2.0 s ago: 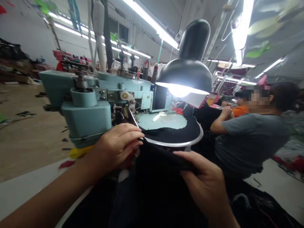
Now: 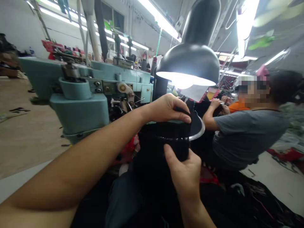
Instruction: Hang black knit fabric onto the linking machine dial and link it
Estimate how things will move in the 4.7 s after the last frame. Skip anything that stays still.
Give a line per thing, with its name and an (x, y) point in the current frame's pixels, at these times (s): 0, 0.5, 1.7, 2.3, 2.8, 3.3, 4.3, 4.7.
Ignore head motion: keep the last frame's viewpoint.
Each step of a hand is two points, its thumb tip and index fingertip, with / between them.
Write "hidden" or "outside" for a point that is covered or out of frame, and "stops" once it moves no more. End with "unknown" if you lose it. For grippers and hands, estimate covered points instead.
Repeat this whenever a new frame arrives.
black knit fabric panel: (159, 155) (163, 154) (207, 165) (166, 158) (162, 154) (164, 153) (177, 151) (180, 150)
left hand: (191, 124)/(189, 121) (196, 121)/(193, 122) (200, 133)/(200, 138) (193, 126)/(187, 128) (195, 126)/(195, 125) (195, 127)/(195, 124) (198, 132)/(189, 131) (202, 128)/(198, 130)
right hand: (164, 146)/(164, 145) (168, 152)/(165, 146) (222, 148)/(216, 142) (176, 156)/(171, 145) (161, 144)/(166, 128) (160, 145)/(160, 138) (196, 144)/(194, 140) (197, 152)/(192, 147)

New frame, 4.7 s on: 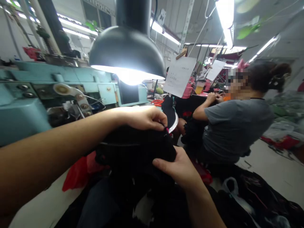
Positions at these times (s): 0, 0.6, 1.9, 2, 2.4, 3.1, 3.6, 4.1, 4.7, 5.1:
black knit fabric panel: (138, 158) (134, 156) (141, 152) (141, 151) (153, 157) (158, 151) (162, 149) (164, 146) (168, 143) (172, 141)
left hand: (165, 131)/(163, 133) (164, 133)/(162, 132) (167, 128)/(163, 126) (167, 128)/(162, 126) (176, 128)/(173, 126) (180, 121)/(172, 122) (187, 123)/(177, 125) (185, 122)/(177, 123) (187, 115)/(181, 118) (189, 116)/(184, 118)
right hand: (157, 159)/(156, 152) (147, 150)/(148, 153) (160, 140)/(160, 141) (164, 140)/(165, 140) (183, 128)/(184, 128) (169, 139)/(165, 139) (168, 141)/(170, 145) (179, 130)/(180, 136) (182, 132)/(173, 129) (175, 135)/(171, 126)

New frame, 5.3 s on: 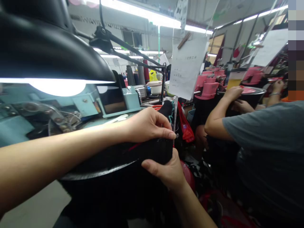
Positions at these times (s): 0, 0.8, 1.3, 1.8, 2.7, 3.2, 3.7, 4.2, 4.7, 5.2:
black knit fabric panel: (121, 187) (127, 179) (130, 179) (138, 173) (136, 175) (112, 186) (114, 182) (114, 187) (120, 179) (130, 174)
red-handled scissors: (156, 108) (156, 108) (156, 108) (156, 108) (156, 108) (150, 110) (159, 85) (217, 144) (199, 158) (188, 131)
black fabric strip with pink thread: hidden hidden hidden hidden hidden (117, 153) (117, 153) (117, 153) (139, 138) (157, 126)
small flat white tool: (117, 119) (117, 119) (117, 119) (117, 119) (117, 119) (117, 119) (117, 119) (124, 115) hidden hidden
left hand: (177, 137)/(171, 138) (179, 128)/(171, 131) (181, 128)/(171, 131) (181, 125)/(172, 128) (176, 121)/(166, 125) (65, 158)/(85, 158) (143, 151)/(140, 140) (113, 121)/(114, 125) (143, 145)/(130, 149) (164, 130)/(159, 130)
right hand: (142, 165)/(144, 152) (172, 138)/(167, 137) (157, 153)/(157, 148) (165, 141)/(165, 139) (166, 132)/(168, 132) (138, 108)/(141, 106) (162, 84)/(155, 81) (224, 156)/(221, 150) (207, 169)/(202, 162) (182, 144)/(187, 128)

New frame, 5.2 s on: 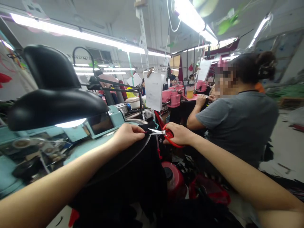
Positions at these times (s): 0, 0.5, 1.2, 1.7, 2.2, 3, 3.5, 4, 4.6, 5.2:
black knit fabric panel: (128, 177) (128, 175) (116, 190) (105, 197) (88, 204) (41, 226) outside outside outside outside
red-handled scissors: (166, 134) (158, 137) (152, 147) (141, 154) (133, 163) (76, 193) (87, 164) (78, 156) stops
black fabric strip with pink thread: (143, 134) (145, 134) (134, 143) (113, 156) (86, 166) (50, 167) outside hidden hidden hidden
left hand: (148, 135)/(145, 137) (148, 134)/(146, 137) (137, 148)/(131, 150) (120, 165)/(120, 159) (89, 167)/(90, 164) (60, 159)/(74, 152) outside/(11, 179) (6, 221)/(28, 212) (24, 197)/(43, 187) outside
right hand: (163, 143)/(164, 131) (157, 146)/(158, 135) (151, 159)/(153, 142) (141, 164)/(148, 147) (134, 182)/(142, 154) (77, 207)/(109, 171) (90, 168)/(107, 154) (57, 173)/(69, 170) (46, 190)/(53, 190) (14, 203)/(27, 206)

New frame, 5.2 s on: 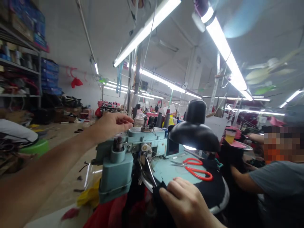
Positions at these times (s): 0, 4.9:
black knit fabric panel: (164, 212) (221, 220)
right hand: (170, 194)/(163, 201) (235, 157)/(232, 155)

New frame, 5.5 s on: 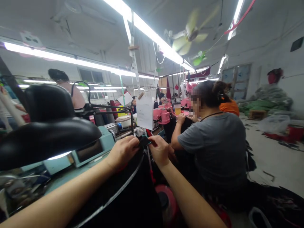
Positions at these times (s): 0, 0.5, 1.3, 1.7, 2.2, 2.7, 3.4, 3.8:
black knit fabric panel: (128, 199) (128, 204) (125, 204) (125, 205) (125, 205) (120, 215) outside outside
left hand: (137, 145)/(136, 149) (138, 145)/(137, 148) (136, 146)/(136, 149) (137, 146)/(136, 149) (136, 146)/(136, 149) (137, 147)/(138, 147) outside outside
right hand: (150, 141)/(147, 141) (150, 142)/(147, 141) (148, 145)/(145, 143) (149, 146)/(145, 143) (149, 146)/(145, 143) (149, 145)/(145, 143) (125, 178)/(118, 171) (61, 224)/(48, 226)

